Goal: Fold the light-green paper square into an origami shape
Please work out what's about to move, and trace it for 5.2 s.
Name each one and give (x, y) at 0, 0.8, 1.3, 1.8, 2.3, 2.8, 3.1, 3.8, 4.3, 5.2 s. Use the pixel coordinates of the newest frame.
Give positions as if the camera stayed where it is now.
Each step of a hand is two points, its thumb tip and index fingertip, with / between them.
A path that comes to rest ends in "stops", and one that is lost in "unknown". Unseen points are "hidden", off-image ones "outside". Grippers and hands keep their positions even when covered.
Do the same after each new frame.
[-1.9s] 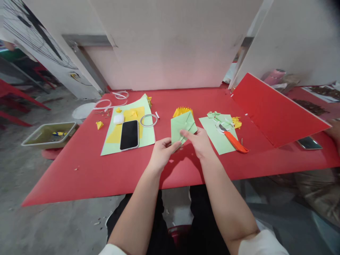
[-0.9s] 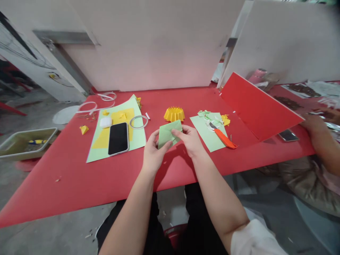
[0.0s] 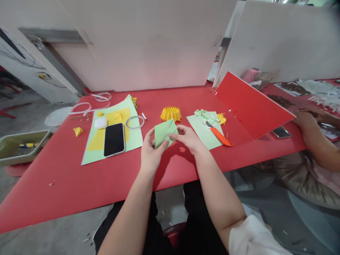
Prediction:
folded light-green origami paper: (165, 132) (179, 124) (170, 127) (172, 130) (166, 129) (167, 129) (169, 131) stops
left hand: (168, 140)/(156, 129) (168, 142)/(161, 129) (169, 139)/(169, 140) (171, 142)/(170, 146) (168, 139)/(167, 140) (168, 139)/(167, 143) (170, 142)/(169, 143) (172, 144)/(171, 145) (170, 140)/(170, 145) (172, 142)/(169, 148)
right hand: (170, 134)/(170, 132) (184, 125)/(188, 128) (172, 133)/(171, 129) (180, 126)/(183, 128) (166, 137)/(165, 134) (166, 136)/(165, 134) (173, 132)/(176, 134) (169, 134)/(168, 132) (168, 133)/(168, 132) (170, 131)/(170, 130)

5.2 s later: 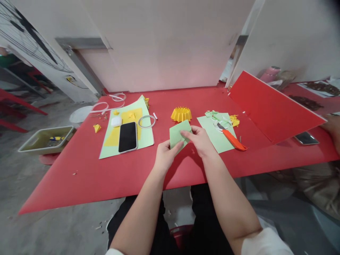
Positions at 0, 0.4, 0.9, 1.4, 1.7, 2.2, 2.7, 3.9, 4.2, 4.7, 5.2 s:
folded light-green origami paper: (180, 133) (187, 129) (187, 123) (199, 118) (187, 123) (183, 128) (175, 135) (188, 163) stops
left hand: (183, 142)/(180, 148) (182, 143)/(181, 148) (178, 139)/(177, 141) (169, 136)/(170, 137) (178, 139)/(170, 129) (170, 137)/(168, 137) (165, 136)/(162, 134) (194, 189)/(187, 162) (194, 193)/(189, 162) (194, 194)/(186, 161) (194, 194)/(190, 164)
right hand: (181, 131)/(181, 131) (191, 125)/(191, 124) (181, 133)/(182, 128) (191, 127)/(192, 122) (179, 134)/(179, 128) (187, 133)/(191, 121) (184, 138)/(186, 117) (187, 160)/(184, 156) (189, 163)/(185, 154) (190, 162)/(185, 153) (193, 164)/(189, 151)

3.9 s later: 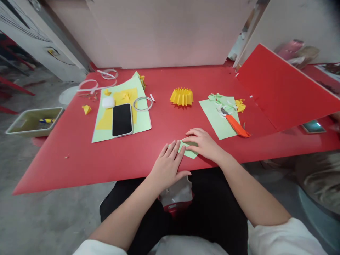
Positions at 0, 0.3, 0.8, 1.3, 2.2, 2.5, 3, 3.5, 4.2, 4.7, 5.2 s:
left hand: (191, 175)/(185, 148) (192, 178)/(188, 148) (191, 179)/(184, 148) (192, 179)/(188, 150) (172, 170)/(166, 147) (189, 168)/(180, 142) (192, 178)/(186, 147) (192, 177)/(184, 147) (195, 175)/(186, 151) (182, 160)/(175, 147) (179, 161)/(176, 149)
right hand: (186, 146)/(182, 142) (188, 149)/(184, 140) (189, 148)/(184, 138) (192, 150)/(188, 137) (188, 150)/(180, 143) (188, 150)/(180, 143) (188, 149)/(182, 139) (191, 151)/(188, 135) (187, 144)/(181, 138) (188, 145)/(183, 144) (187, 151)/(182, 148)

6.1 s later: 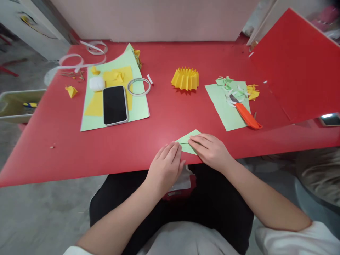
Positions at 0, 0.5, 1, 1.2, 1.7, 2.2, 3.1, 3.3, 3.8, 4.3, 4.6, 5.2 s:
folded light-green origami paper: (188, 142) (188, 143) (187, 143) (187, 143) (187, 143) (189, 143) (194, 143) (194, 143) (195, 143) (195, 139) (195, 138) (190, 140)
left hand: (183, 160)/(181, 147) (183, 160)/(184, 147) (183, 160)/(182, 147) (183, 160)/(182, 147) (183, 160)/(183, 148) (190, 164)/(186, 146) (198, 168)/(189, 143) (199, 169)/(190, 143) (199, 168)/(190, 143) (196, 165)/(190, 145) (196, 165)/(191, 145) (191, 167)/(188, 147)
right hand: (195, 147)/(188, 142) (196, 145)/(186, 140) (195, 145)/(187, 140) (195, 146)/(187, 141) (195, 147)/(186, 142) (197, 149)/(187, 144) (208, 140)/(199, 139) (207, 142)/(197, 137) (210, 141)/(202, 137) (190, 160)/(185, 143) (189, 160)/(185, 142) (189, 156)/(186, 142)

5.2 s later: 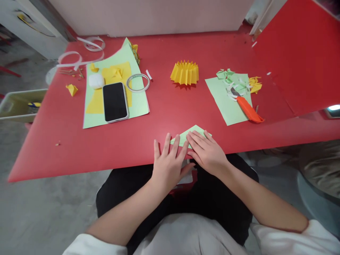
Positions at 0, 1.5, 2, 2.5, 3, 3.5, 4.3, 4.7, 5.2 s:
left hand: (192, 162)/(188, 142) (197, 157)/(187, 136) (182, 159)/(178, 145) (181, 159)/(178, 146) (194, 154)/(184, 134) (201, 161)/(188, 135) (194, 157)/(188, 137) (192, 156)/(188, 137) (196, 157)/(187, 136)
right hand: (189, 151)/(186, 137) (190, 150)/(186, 137) (190, 150)/(183, 138) (190, 150)/(182, 139) (189, 151)/(183, 138) (201, 145)/(197, 131) (188, 158)/(184, 137) (189, 157)/(187, 135) (194, 148)/(189, 134)

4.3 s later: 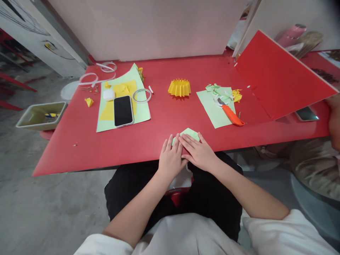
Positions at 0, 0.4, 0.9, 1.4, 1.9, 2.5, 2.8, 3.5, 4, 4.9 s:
folded light-green origami paper: (188, 135) (187, 136) (186, 137) (186, 138) (184, 137) (183, 138) (185, 137) (183, 139) (185, 137) (214, 92)
left hand: (188, 156)/(183, 138) (186, 155)/(182, 138) (190, 155)/(181, 137) (189, 155)/(181, 137) (181, 157)/(174, 142) (173, 154)/(166, 142) (185, 150)/(178, 137) (170, 154)/(167, 145) (185, 156)/(180, 141) (190, 131)/(193, 115)
right hand: (182, 155)/(179, 138) (183, 154)/(182, 136) (187, 146)/(183, 135) (194, 137)/(189, 128) (186, 143)/(179, 138) (186, 143)/(179, 138) (186, 144)/(179, 137) (189, 144)/(177, 139) (186, 143)/(179, 138) (196, 104)/(189, 108)

